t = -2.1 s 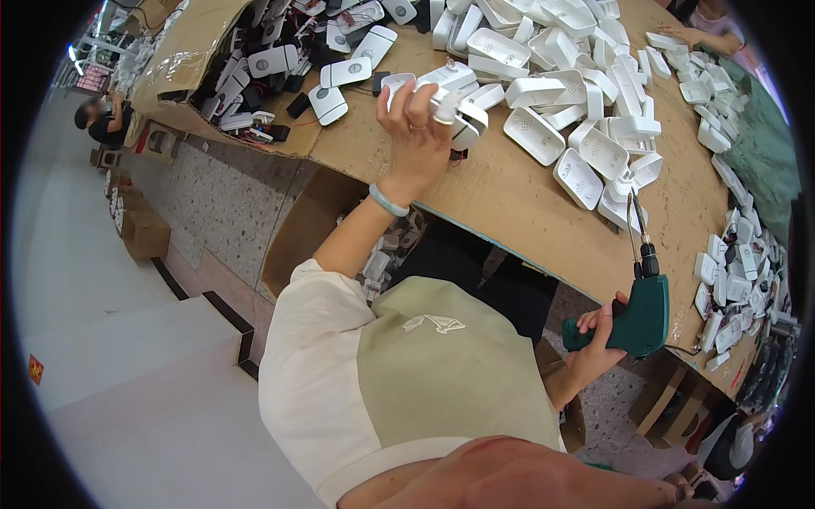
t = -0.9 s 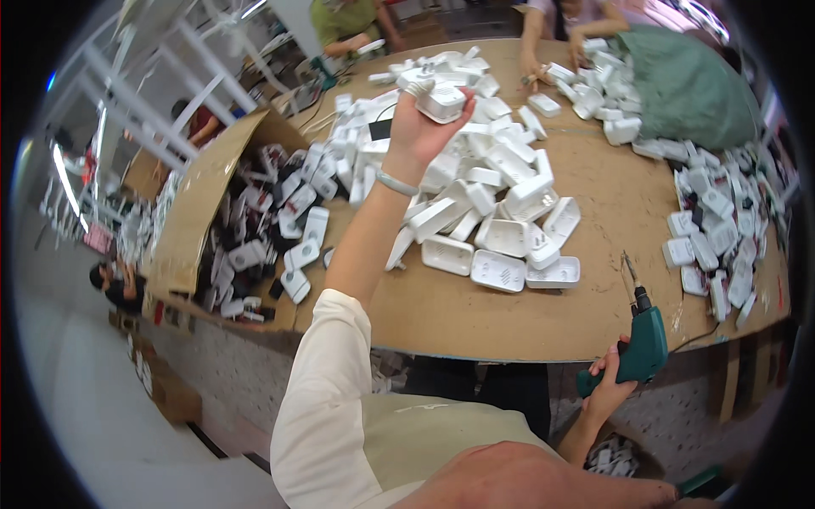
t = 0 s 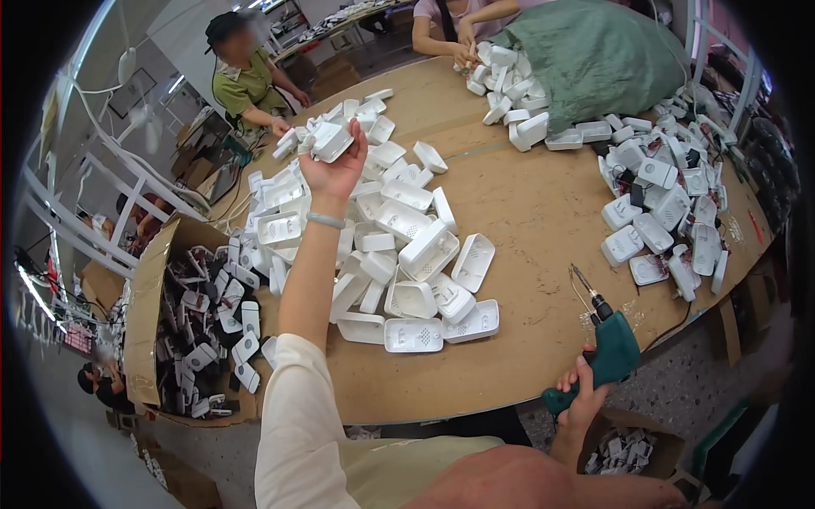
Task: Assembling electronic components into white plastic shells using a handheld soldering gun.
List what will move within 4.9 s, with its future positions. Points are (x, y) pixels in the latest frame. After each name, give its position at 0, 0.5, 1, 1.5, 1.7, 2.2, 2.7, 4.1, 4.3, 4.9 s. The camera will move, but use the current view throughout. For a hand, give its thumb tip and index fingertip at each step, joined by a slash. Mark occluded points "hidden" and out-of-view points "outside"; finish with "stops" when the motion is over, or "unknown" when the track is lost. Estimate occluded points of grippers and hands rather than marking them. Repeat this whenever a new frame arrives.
green soldering gun: (611, 350) (607, 351) (603, 360) (609, 359) (608, 356) (602, 354) (598, 353) (585, 356) (582, 356) (577, 365)
white cover with wired black battery: (327, 139) (308, 153) (317, 189) (283, 190) (292, 202) (301, 198) (277, 210) (310, 250) (309, 260) (269, 257)
white plastic shell: (334, 143) (314, 152) (329, 197) (281, 193) (293, 209) (302, 196) (295, 236) (303, 275) (305, 283) (298, 278)
left hand: (307, 135)/(337, 117) (335, 166)/(330, 142) (302, 177)/(331, 169) (260, 207)/(293, 159) (287, 229)/(300, 184) (310, 204)/(288, 181) (299, 220)/(284, 203) (298, 283)/(295, 255) (295, 287)/(289, 258) (270, 268)/(264, 269)
right hand: (582, 359)/(587, 346) (577, 360)/(581, 347) (570, 371)/(576, 359) (578, 368)/(583, 355) (576, 366)/(580, 352) (571, 366)/(576, 353) (568, 364)/(572, 352) (552, 370)/(558, 357) (547, 372)/(553, 358) (541, 378)/(548, 364)

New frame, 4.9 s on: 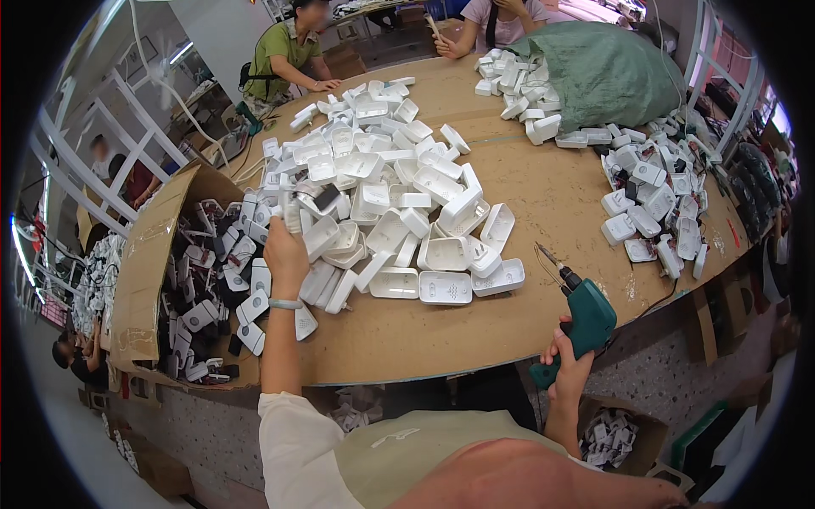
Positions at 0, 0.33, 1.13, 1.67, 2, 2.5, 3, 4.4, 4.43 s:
green soldering gun: (588, 318) (591, 322) (572, 318) (568, 321) (581, 319) (579, 327) (575, 332) (554, 356) (553, 358)
white cover with wired black battery: (293, 213) (272, 244) (384, 340) (382, 347) (381, 337) (385, 327) (406, 330) (438, 350) (438, 350)
left hand: (292, 224)/(285, 225) (258, 252)/(288, 250) (369, 338)/(383, 350) (358, 353)/(351, 345) (369, 349)/(360, 338) (390, 323)/(381, 315) (410, 315)/(410, 306) (445, 334)/(441, 328) (445, 331)/(441, 325)
right hand: (558, 330)/(562, 318) (560, 332)/(564, 322) (543, 335)/(546, 323) (539, 337)/(542, 324) (551, 334)/(553, 320) (551, 343)/(553, 329) (542, 347)/(546, 331) (527, 372)/(535, 354) (527, 373)/(534, 355)

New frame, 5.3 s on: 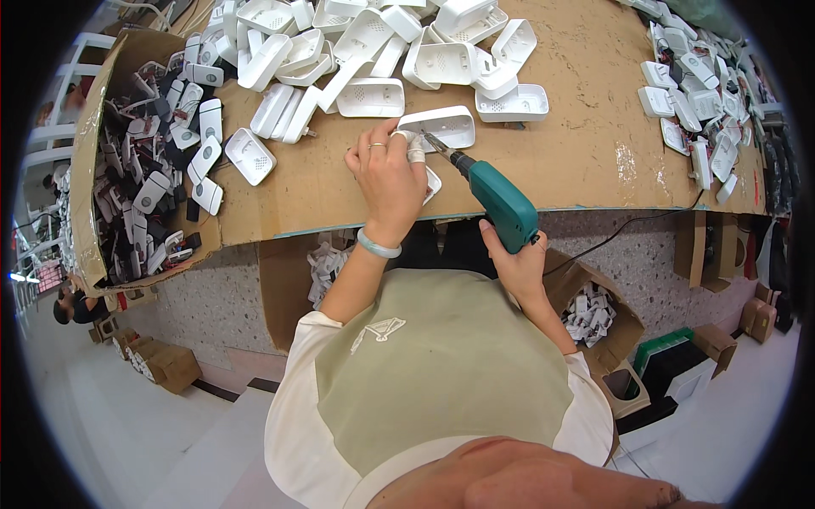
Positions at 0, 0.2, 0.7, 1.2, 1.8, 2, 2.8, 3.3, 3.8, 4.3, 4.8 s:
green soldering gun: (502, 204) (500, 203) (498, 201) (502, 210) (515, 221) (523, 223) (540, 221) (546, 219) stops
left hand: (409, 152)/(407, 143) (410, 151)/(408, 142) (411, 153)/(407, 141) (412, 151)/(408, 143) (407, 158)/(405, 142) (407, 161)/(404, 144) (406, 159)/(402, 145) (414, 170)/(418, 154) (438, 174)/(437, 158) (432, 176)/(436, 159) (428, 180)/(435, 161)
right hand: (485, 226)/(490, 216) (483, 224)/(488, 214) (483, 222)/(488, 210) (485, 231)/(492, 216) (496, 239)/(503, 228) (499, 243)/(506, 235) (511, 234)/(512, 240) (516, 231)/(516, 237) (520, 231)/(520, 235) (521, 229)/(522, 230) (518, 230)/(520, 237)

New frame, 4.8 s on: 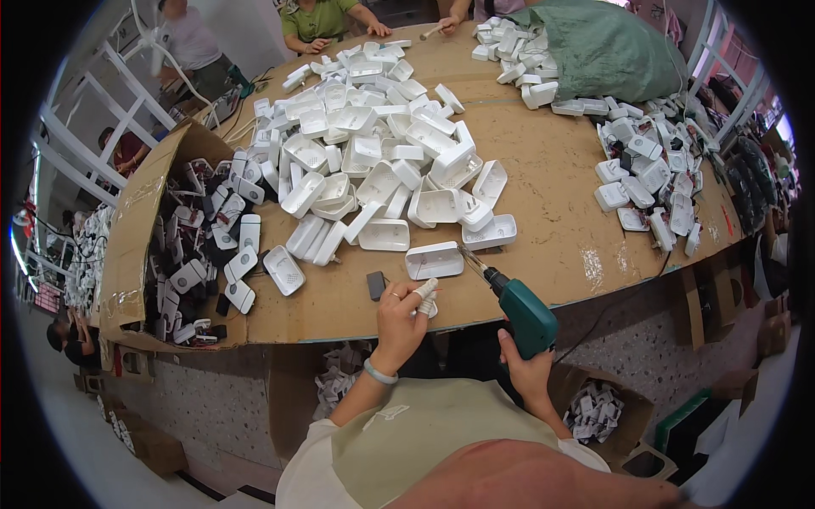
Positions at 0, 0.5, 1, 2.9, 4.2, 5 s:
green soldering gun: (526, 316) (528, 318) (514, 320) (491, 312) (542, 313) (524, 299)
white cover with wired black battery: (424, 303) (422, 307) (423, 298) (428, 300) (412, 314) hidden
white plastic shell: (434, 261) (434, 261) (434, 261) (434, 261) (410, 274) hidden
left hand: (429, 299)/(434, 283) (419, 290)/(415, 283) (414, 278)/(410, 270) (418, 271)/(412, 264) (399, 280)/(393, 277) (351, 423)/(345, 418)
right hand: (502, 330)/(505, 336) (500, 337)/(506, 320) (491, 335)/(493, 339) (477, 331)/(481, 321) (511, 329)/(518, 313) (496, 321)/(503, 303)

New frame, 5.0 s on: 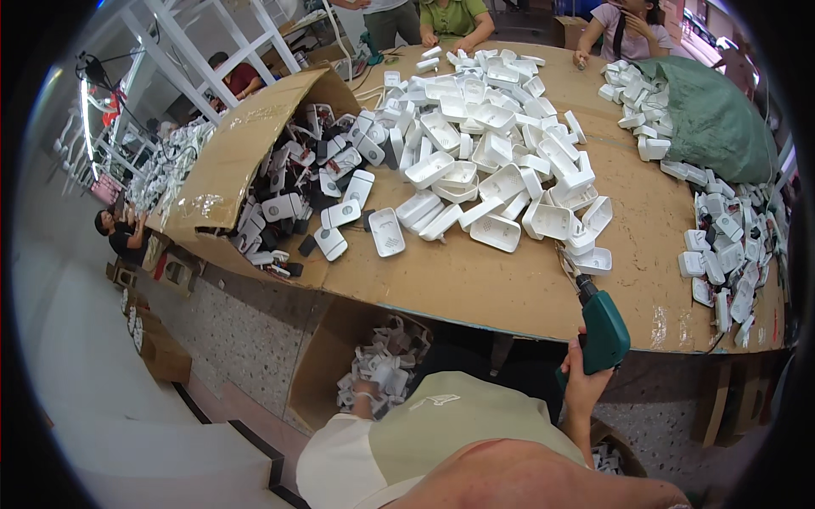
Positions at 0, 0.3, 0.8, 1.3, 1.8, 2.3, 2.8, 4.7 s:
green soldering gun: (602, 331) (610, 324) (641, 326) (649, 335) (646, 344) (646, 342) (652, 349) (642, 346)
white plastic shell: (429, 169) (429, 169) (429, 169) (414, 125) (425, 63) (554, 164) (536, 136) (534, 137)
left hand: (374, 397)/(371, 391) (383, 390)/(379, 392) (413, 229)/(401, 212) (431, 145)/(423, 139) (454, 76)/(441, 72) (531, 193)/(539, 180) (538, 186)/(545, 165) unknown
right hand: (573, 342)/(584, 328) (579, 332)/(589, 321) (611, 327)/(620, 316) (623, 337)/(633, 328) (621, 343)/(631, 335) (620, 340)/(630, 332) (627, 347)/(636, 340) (618, 348)/(628, 338)

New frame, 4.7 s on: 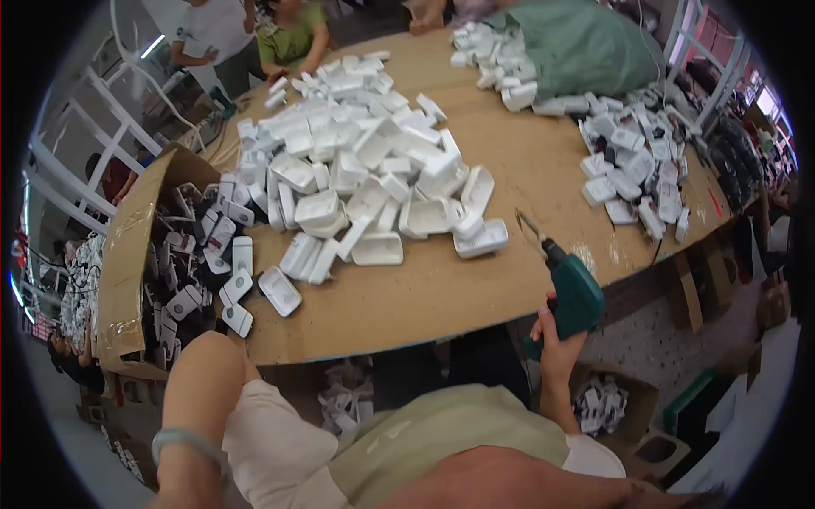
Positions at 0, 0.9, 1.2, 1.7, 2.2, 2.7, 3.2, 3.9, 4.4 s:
green soldering gun: (574, 295) (596, 302) (569, 286) (569, 291) (571, 264) (571, 261) (557, 256) (556, 259) (566, 259)
white plastic shell: (481, 238) (446, 264) (403, 285) stops
right hand: (548, 309)/(556, 295) (563, 308)/(573, 295) (538, 301)/(546, 286) (537, 302)/(545, 287) (545, 272)/(546, 256) (544, 272)/(548, 251) (534, 272)/(538, 257) (528, 271)/(530, 256) (538, 271)/(541, 255)

